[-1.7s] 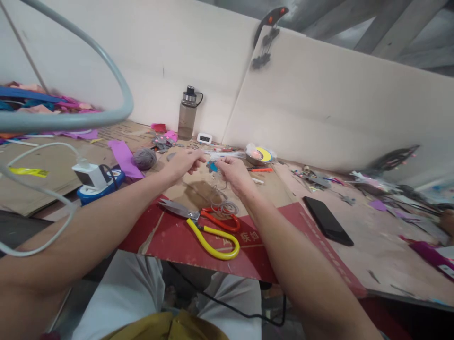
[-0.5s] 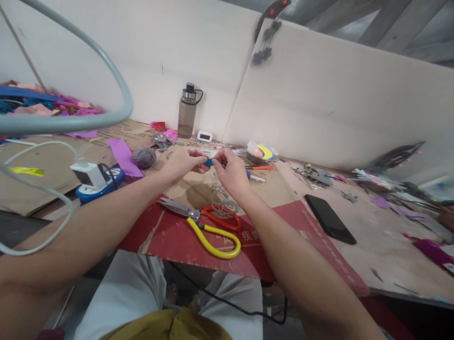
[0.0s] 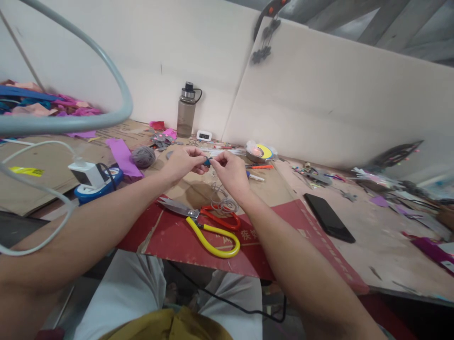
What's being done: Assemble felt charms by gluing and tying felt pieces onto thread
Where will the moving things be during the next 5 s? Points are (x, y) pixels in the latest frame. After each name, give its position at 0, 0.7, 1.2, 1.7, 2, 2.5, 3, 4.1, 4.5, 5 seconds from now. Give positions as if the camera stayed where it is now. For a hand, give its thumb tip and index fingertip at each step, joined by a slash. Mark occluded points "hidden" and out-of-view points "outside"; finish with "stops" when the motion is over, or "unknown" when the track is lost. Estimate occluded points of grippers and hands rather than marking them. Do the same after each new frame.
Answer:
teal felt star charm: (208, 162) (211, 161) (211, 163) (198, 152) (185, 142) (138, 109) (176, 124) (201, 146) stops
grey thread: (222, 202) (223, 201) (222, 202) (221, 200) (218, 198) (194, 115) (195, 194) (210, 204) stops
blue hot glue gun: (248, 174) (248, 174) (248, 174) (248, 174) (248, 174) (248, 174) (238, 175) (235, 152) stops
left hand: (210, 159)/(207, 160) (196, 148)/(195, 156) (211, 161)/(212, 164) (199, 149)/(197, 151) (185, 138)/(183, 140) (135, 110)/(133, 110) (173, 119)/(172, 121) (200, 144)/(198, 148) stops
right hand: (213, 159)/(215, 165) (215, 158)/(217, 164) (214, 161)/(214, 165) (209, 160)/(206, 164) (201, 166)/(195, 171) (241, 120)/(238, 129) (238, 172)/(244, 178) (229, 168)/(226, 160) (228, 168)/(226, 160) (228, 168)/(227, 155)

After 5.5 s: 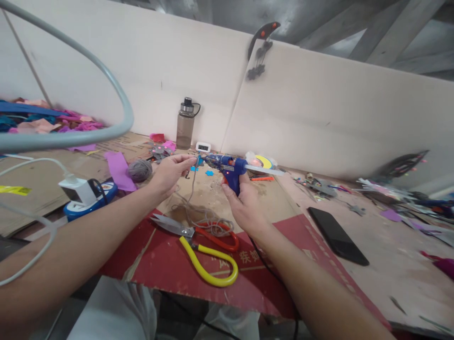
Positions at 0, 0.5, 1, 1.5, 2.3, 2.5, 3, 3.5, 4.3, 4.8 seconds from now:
teal felt star charm: (199, 161) (198, 160) (195, 158) (199, 160) (201, 162) (202, 164) (203, 166) (207, 166) (209, 168) (217, 160)
blue hot glue gun: (233, 168) (233, 168) (238, 174) (239, 181) (241, 196) stops
left hand: (198, 158)/(197, 162) (196, 158)/(195, 161) (193, 156)/(192, 158) (195, 159)/(196, 160) (200, 159)/(199, 161) (201, 160)/(200, 163) (203, 164)/(202, 165) (201, 158)/(203, 162) (193, 161)/(188, 159) (189, 164)/(186, 161)
right hand: (225, 184)/(224, 171) (226, 185)/(224, 175) (233, 181)/(235, 182) (218, 172)/(224, 169) (205, 162)/(206, 164) (206, 163)/(206, 165) (207, 163)/(208, 164) (212, 163)/(210, 169) (215, 163)/(217, 171) (218, 161)/(226, 167)

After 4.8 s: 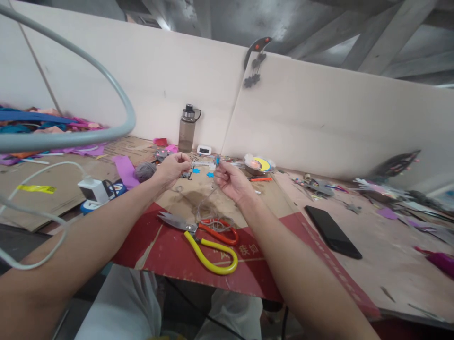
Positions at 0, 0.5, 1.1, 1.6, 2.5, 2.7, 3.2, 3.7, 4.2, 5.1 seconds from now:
teal felt star charm: (218, 161) (223, 164) (230, 158) (228, 158) (223, 159) (222, 160) (210, 170) (207, 174) stops
left hand: (192, 166)/(189, 163) (178, 156)/(172, 156) (172, 151)/(167, 150) (164, 144)/(162, 146) (186, 175)/(187, 175) (187, 169)/(185, 166) (195, 160)/(196, 164) (205, 172)/(205, 172) (204, 173)/(204, 176) (209, 173)/(206, 176)
right hand: (218, 162)/(226, 167) (222, 164)/(227, 168) (231, 158)/(236, 162) (228, 157)/(234, 163) (223, 160)/(231, 166) (222, 160)/(229, 165) (212, 166)/(215, 171) (212, 171)/(211, 175) stops

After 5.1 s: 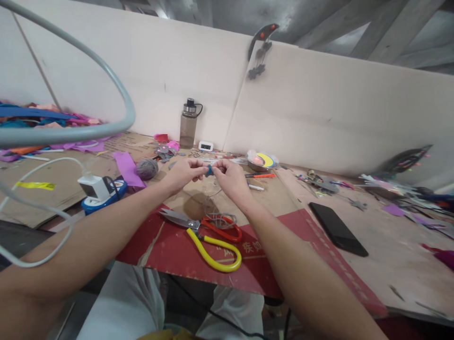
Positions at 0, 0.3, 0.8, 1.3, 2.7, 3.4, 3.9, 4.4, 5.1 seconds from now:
teal felt star charm: (209, 170) (208, 168) (209, 166) (211, 165) (200, 156) (199, 157) (198, 160) (200, 162) (201, 164)
grey thread: (221, 218) (220, 218) (220, 218) (220, 219) (218, 217) (212, 211) (213, 214) (214, 215) (215, 217)
blue hot glue gun: hidden hidden hidden hidden hidden (238, 185) (247, 162) (242, 164) (234, 166)
left hand: (211, 169)/(208, 172) (209, 165)/(205, 167) (212, 166)/(207, 167) (211, 167)/(209, 167) (201, 155)/(195, 155) (201, 158)/(196, 160) (201, 161)/(194, 164) (203, 164)/(195, 167) (204, 165)/(198, 167)
right hand: (214, 167)/(212, 170) (213, 168)/(214, 162) (216, 164)/(217, 169) (216, 163)/(216, 161) (211, 164)/(212, 171) (239, 192)/(241, 193) (239, 173)/(242, 170) unknown

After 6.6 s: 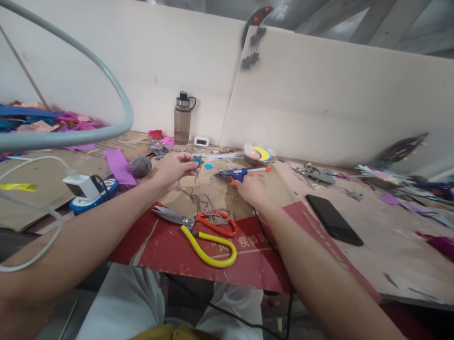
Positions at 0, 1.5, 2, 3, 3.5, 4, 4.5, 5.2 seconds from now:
teal felt star charm: (199, 161) (210, 175) (208, 167) (208, 168) (209, 165) (209, 167) (209, 173) (211, 174)
grey thread: (207, 207) (218, 214) stops
left hand: (201, 163)/(195, 163) (209, 177)/(208, 181) (209, 168)/(201, 168) (211, 173)/(210, 166) (212, 167)/(207, 172) (212, 174)/(209, 172) (211, 170)/(207, 172) (214, 173)/(211, 174)

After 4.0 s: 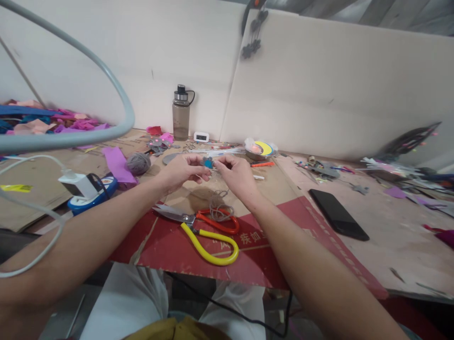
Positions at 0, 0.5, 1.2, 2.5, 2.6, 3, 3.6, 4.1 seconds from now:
left hand: (211, 170)/(209, 168) (210, 166)/(207, 169) (213, 170)/(210, 171) (214, 169)/(210, 168) (215, 170)/(210, 169) (214, 167)/(208, 171) (207, 162)/(203, 164) (208, 162)/(203, 166)
right hand: (215, 161)/(214, 168) (213, 164)/(212, 173) (214, 166)/(216, 176) (212, 168)/(215, 171) (212, 168)/(215, 172) (212, 171)/(212, 174) (211, 165)/(214, 172) (208, 165)/(210, 166)

